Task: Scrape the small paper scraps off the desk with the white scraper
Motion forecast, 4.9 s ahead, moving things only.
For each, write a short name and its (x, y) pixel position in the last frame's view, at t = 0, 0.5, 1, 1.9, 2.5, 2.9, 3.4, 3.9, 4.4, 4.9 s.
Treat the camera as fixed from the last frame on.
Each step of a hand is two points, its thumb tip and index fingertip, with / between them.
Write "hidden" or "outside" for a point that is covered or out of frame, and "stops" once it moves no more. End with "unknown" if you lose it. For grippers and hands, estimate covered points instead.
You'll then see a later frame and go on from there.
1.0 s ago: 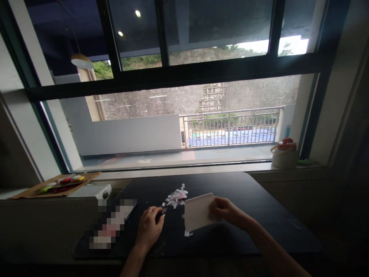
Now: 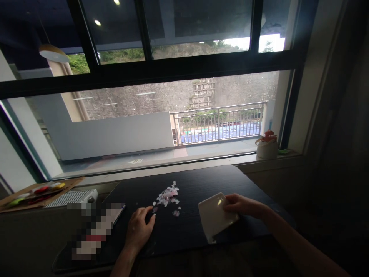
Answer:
white plastic scraper: (217, 215) (211, 197) (258, 192) (259, 227) (245, 233) (241, 224) (199, 200) (205, 201) (195, 204) (188, 215)
white paper scrap: hidden (238, 235) (238, 235) (238, 235) (221, 240) hidden hidden hidden hidden hidden
left hand: (152, 215)/(153, 209) (153, 215)/(154, 209) (153, 215)/(154, 209) (153, 215)/(153, 210) (153, 215)/(153, 210) (153, 215)/(154, 209) (159, 219)/(163, 210) (163, 218)/(168, 212) (152, 222)/(155, 214) (152, 222)/(155, 216)
right hand: (224, 212)/(220, 210) (216, 196)/(216, 198) (268, 197)/(268, 200) (270, 233)/(270, 233) (258, 232)/(257, 236) (252, 225)/(255, 231) (205, 202)/(206, 206) (210, 204)/(212, 207) (200, 207)/(202, 208) (194, 215)/(195, 216)

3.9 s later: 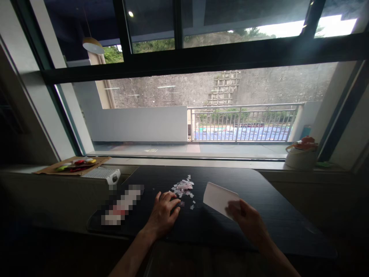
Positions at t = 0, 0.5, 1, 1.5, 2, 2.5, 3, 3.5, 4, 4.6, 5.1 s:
white plastic scraper: (221, 200) (209, 201) (202, 210) (200, 220) (202, 222) (201, 220) (203, 223) (198, 205) (194, 207) (198, 207) (192, 217)
pinkish paper scrap: (192, 207) (192, 207) (192, 207) (178, 237) hidden hidden hidden hidden hidden hidden hidden
left hand: (177, 207)/(182, 202) (166, 208)/(169, 201) stops
right hand: (227, 205)/(227, 207) (215, 205)/(216, 206) (209, 212)/(209, 212) (207, 220)/(207, 221) (210, 221)/(209, 221) (209, 219)/(209, 221) (211, 222)/(210, 225) (206, 205)/(206, 206) (201, 205)/(201, 205) (205, 207)/(204, 207) (199, 218)/(198, 217)

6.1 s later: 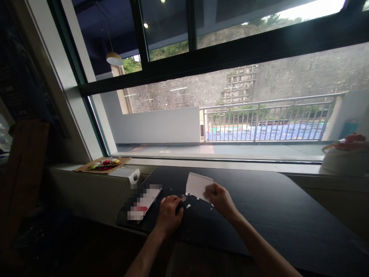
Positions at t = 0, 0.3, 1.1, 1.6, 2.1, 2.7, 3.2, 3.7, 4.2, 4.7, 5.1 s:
white plastic scraper: (199, 187) (208, 194) (229, 195) (230, 197) (231, 197) (229, 202) (229, 202) (223, 199) (218, 207) (228, 213) (251, 220)
tiny white paper scrap: hidden hidden hidden hidden hidden hidden (208, 211) (208, 211) (207, 223) (228, 234) (236, 241)
left hand: (180, 208)/(184, 201) (183, 208)/(187, 201) (188, 206)/(192, 197) (197, 208)/(201, 205) (201, 202)/(206, 201) (200, 209)/(203, 210) (179, 213)/(183, 211) (181, 215)/(185, 213) stops
right hand: (206, 190)/(206, 194) (215, 197)/(216, 200) (236, 201)/(237, 205) (238, 203)/(237, 206) (240, 202)/(238, 206) (241, 207)/(241, 210) (237, 205)/(236, 208) (231, 201)/(230, 203) (229, 206)/(227, 207) (239, 210)/(236, 210) (259, 220)/(260, 219)

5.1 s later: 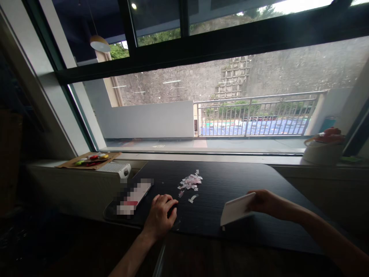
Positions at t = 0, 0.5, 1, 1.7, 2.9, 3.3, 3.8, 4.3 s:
white plastic scraper: (238, 209) (234, 204) (239, 215) (229, 196) (212, 191) (204, 193) (201, 199) (238, 203)
curved white paper strip: (193, 199) (193, 199) (193, 199) (193, 199) (193, 199) (189, 209) (191, 219) (227, 224)
right hand: (246, 209)/(247, 207) (245, 210)/(239, 204) (256, 219)/(244, 211) (239, 204)/(237, 199) (219, 197)/(220, 194) (211, 196)/(211, 193) (210, 199)/(211, 197) (246, 205)/(249, 203)

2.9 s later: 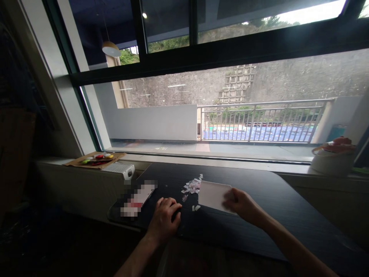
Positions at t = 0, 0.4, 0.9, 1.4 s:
white plastic scraper: (216, 196) (208, 198) (205, 204) (244, 211)
curved white paper strip: (196, 208) (192, 214) (195, 225) (232, 232)
right hand: (224, 204)/(224, 200) (216, 202)/(215, 199) (215, 205)/(215, 203) (253, 213)/(256, 212)

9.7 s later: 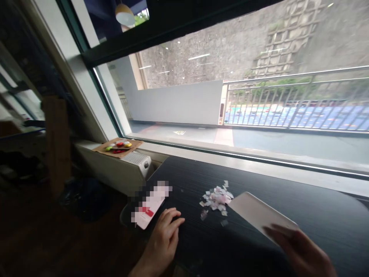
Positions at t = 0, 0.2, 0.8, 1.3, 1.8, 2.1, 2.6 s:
white plastic scraper: (262, 218) (259, 220) (254, 232) (265, 235) (306, 273) (311, 261) outside
white paper scrap: hidden hidden (223, 221) (236, 239) outside (270, 276) outside
left hand: (176, 227)/(187, 222) (178, 224)/(187, 219) (181, 221)/(187, 219) (184, 217)/(189, 212) (184, 215)/(188, 209) stops
right hand: (275, 234)/(272, 229) (272, 232)/(264, 225) (270, 239)/(264, 236) (280, 245)/(276, 244) outside outside/(332, 275) outside

